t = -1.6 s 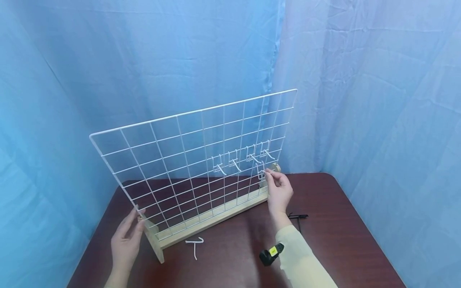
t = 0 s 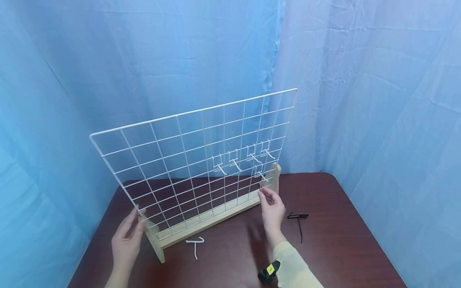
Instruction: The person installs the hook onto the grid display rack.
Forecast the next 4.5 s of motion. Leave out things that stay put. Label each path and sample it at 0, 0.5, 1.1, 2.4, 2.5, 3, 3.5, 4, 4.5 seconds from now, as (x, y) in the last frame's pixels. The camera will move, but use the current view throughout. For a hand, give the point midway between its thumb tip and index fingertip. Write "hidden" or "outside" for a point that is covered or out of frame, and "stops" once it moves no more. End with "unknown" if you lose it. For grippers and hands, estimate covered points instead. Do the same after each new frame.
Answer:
right hand: (264, 190) (254, 200) (240, 212) (217, 230) (216, 231) (209, 236) (204, 238) stops

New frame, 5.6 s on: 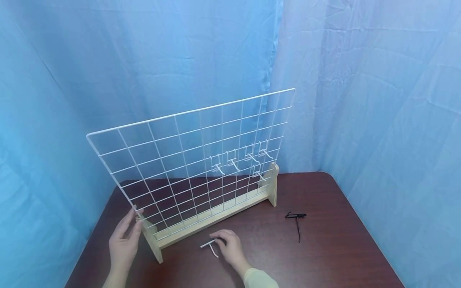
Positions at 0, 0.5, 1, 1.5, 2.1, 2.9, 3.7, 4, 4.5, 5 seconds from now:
white metal hook: (210, 245) (223, 239) (226, 237) stops
right hand: (217, 235) (228, 229) (233, 226) (238, 229) (236, 235) (233, 239) (231, 240) (232, 240) (233, 239) (236, 238)

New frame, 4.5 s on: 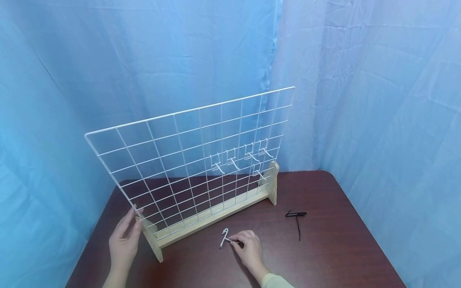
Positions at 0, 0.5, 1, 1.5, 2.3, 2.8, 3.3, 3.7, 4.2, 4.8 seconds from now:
white metal hook: (225, 238) (228, 235) (227, 236) (226, 229) (235, 209) (242, 195) (246, 182) (247, 176) stops
right hand: (233, 238) (236, 236) (236, 234) (236, 226) (245, 209) (253, 196) (256, 185) (256, 178) (255, 176) (253, 180)

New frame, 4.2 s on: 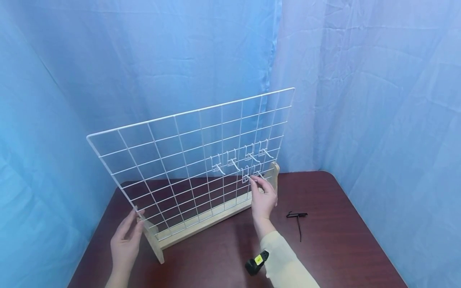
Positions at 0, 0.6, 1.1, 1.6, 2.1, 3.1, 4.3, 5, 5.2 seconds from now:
right hand: (256, 177) (254, 181) (258, 189) (267, 200) (278, 208) (299, 216) (302, 225) stops

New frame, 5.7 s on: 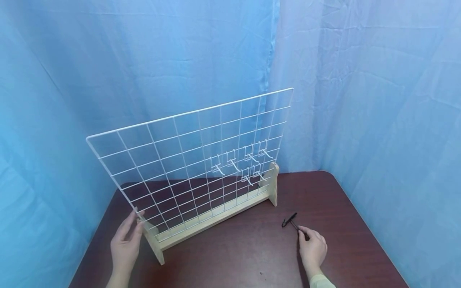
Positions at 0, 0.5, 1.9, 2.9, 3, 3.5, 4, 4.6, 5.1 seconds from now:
black metal hook: (291, 222) (292, 222) (282, 217) (252, 208) (250, 207) (242, 200) (237, 190) (235, 182) (233, 181)
right hand: (303, 227) (306, 226) (294, 215) (267, 210) (264, 209) (257, 202) (253, 192) (250, 186) (247, 186)

